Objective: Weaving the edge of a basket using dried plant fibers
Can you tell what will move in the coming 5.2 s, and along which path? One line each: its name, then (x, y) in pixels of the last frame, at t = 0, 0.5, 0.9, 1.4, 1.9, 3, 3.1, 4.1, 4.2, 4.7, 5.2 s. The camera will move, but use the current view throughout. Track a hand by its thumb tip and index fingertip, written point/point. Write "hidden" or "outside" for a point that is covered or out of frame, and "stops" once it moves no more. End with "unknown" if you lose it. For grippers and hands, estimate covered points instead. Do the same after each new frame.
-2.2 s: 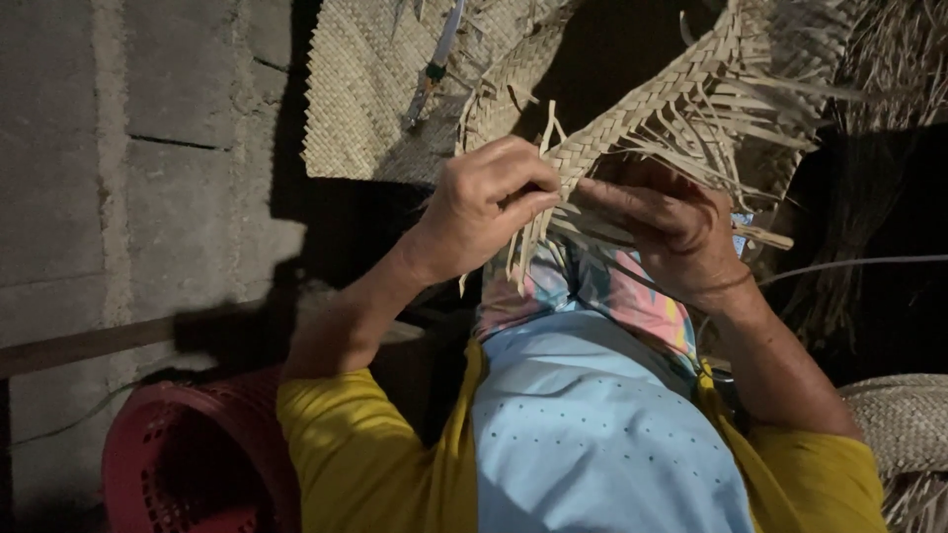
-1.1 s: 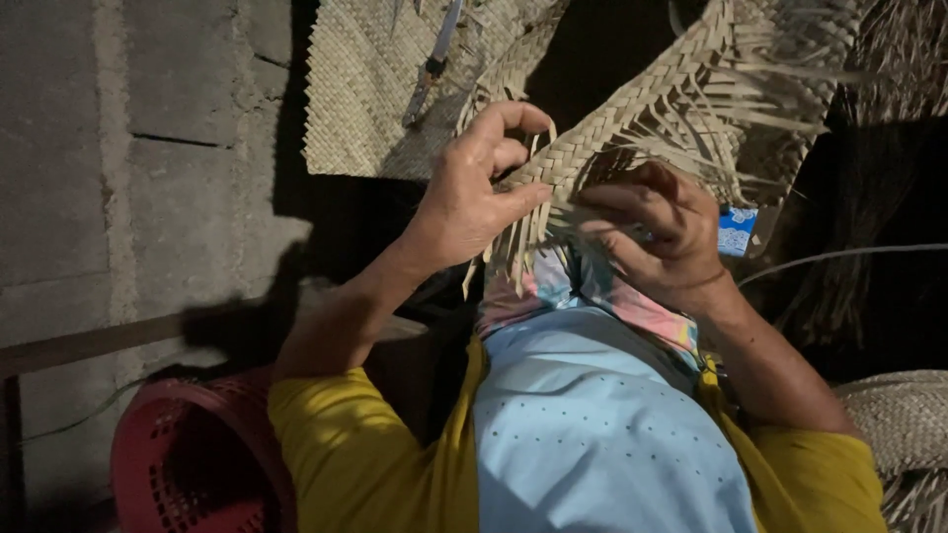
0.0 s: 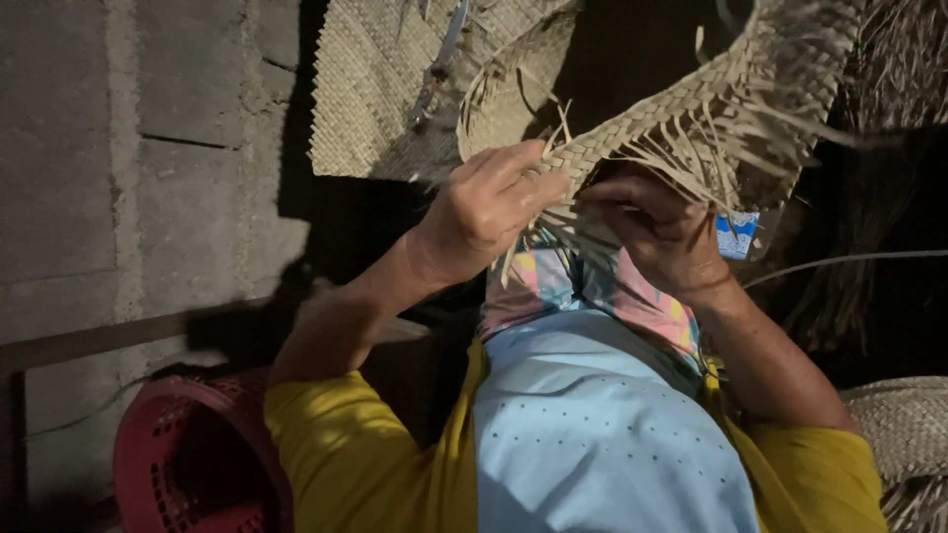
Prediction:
wooden-handled weaving tool: hidden (708, 216) (765, 228) (770, 226) (755, 206) (748, 216) stops
left hand: (564, 189)/(569, 172) (574, 189)/(540, 170) (533, 177)/(548, 140) (538, 184)/(546, 139) (535, 194)/(550, 145) (548, 203)/(556, 201) (548, 197)/(554, 191) (559, 197)/(555, 189) (558, 188)/(555, 185) (561, 179)/(551, 170) (563, 191)/(553, 179)
right hand: (598, 199)/(575, 187) (611, 211)/(579, 202) (635, 214)/(609, 191) (646, 235)/(604, 204) (612, 225)/(593, 200) (619, 207)/(608, 190) (613, 208)/(606, 190) (619, 209)/(611, 183) stops

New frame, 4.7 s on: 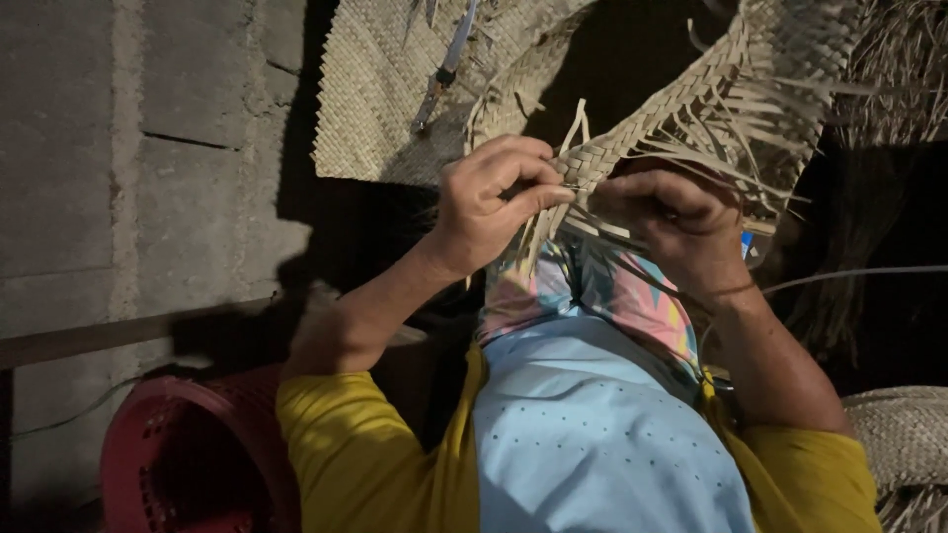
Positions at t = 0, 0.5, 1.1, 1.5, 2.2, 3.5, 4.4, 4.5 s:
left hand: (569, 184)/(560, 175) (570, 196)/(561, 184) (570, 194)/(562, 166) (561, 175)/(558, 168) (564, 185)/(574, 159) (571, 199)/(570, 153) (561, 195)/(580, 155) (563, 197)/(582, 150)
right hand: (622, 211)/(610, 191) (627, 210)/(612, 192) (623, 212)/(608, 196) (633, 198)/(598, 191) (640, 245)/(596, 199) (607, 203)/(598, 200) (624, 201)/(621, 205) (624, 200)/(620, 206)

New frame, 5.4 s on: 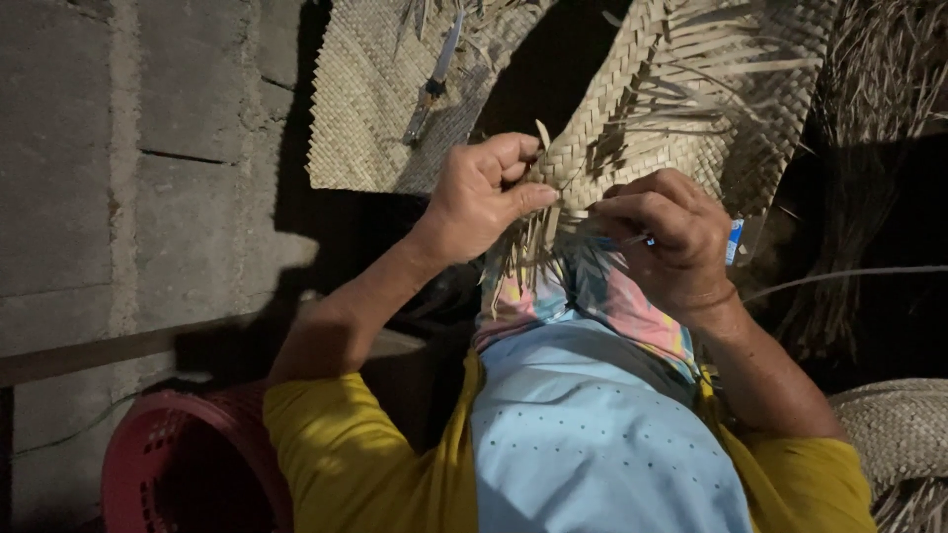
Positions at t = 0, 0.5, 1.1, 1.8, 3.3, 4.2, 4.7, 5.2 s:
wooden-handled weaving tool: hidden hidden (789, 290) (758, 289) (774, 266) (802, 223) (761, 216) (766, 217)
left hand: (550, 200)/(557, 161) (550, 189)/(559, 160) (562, 168)/(570, 129) (575, 172)/(579, 130) (569, 189)/(556, 129) (550, 191)/(568, 147) (548, 197)/(572, 150) (556, 201)/(571, 197)
right hand: (604, 210)/(595, 214) (638, 244)/(594, 203) (649, 215)/(607, 208) (645, 204)/(607, 192) (647, 190)/(632, 184) (649, 198)/(621, 200) (603, 211)/(596, 203) (603, 204)/(599, 196)

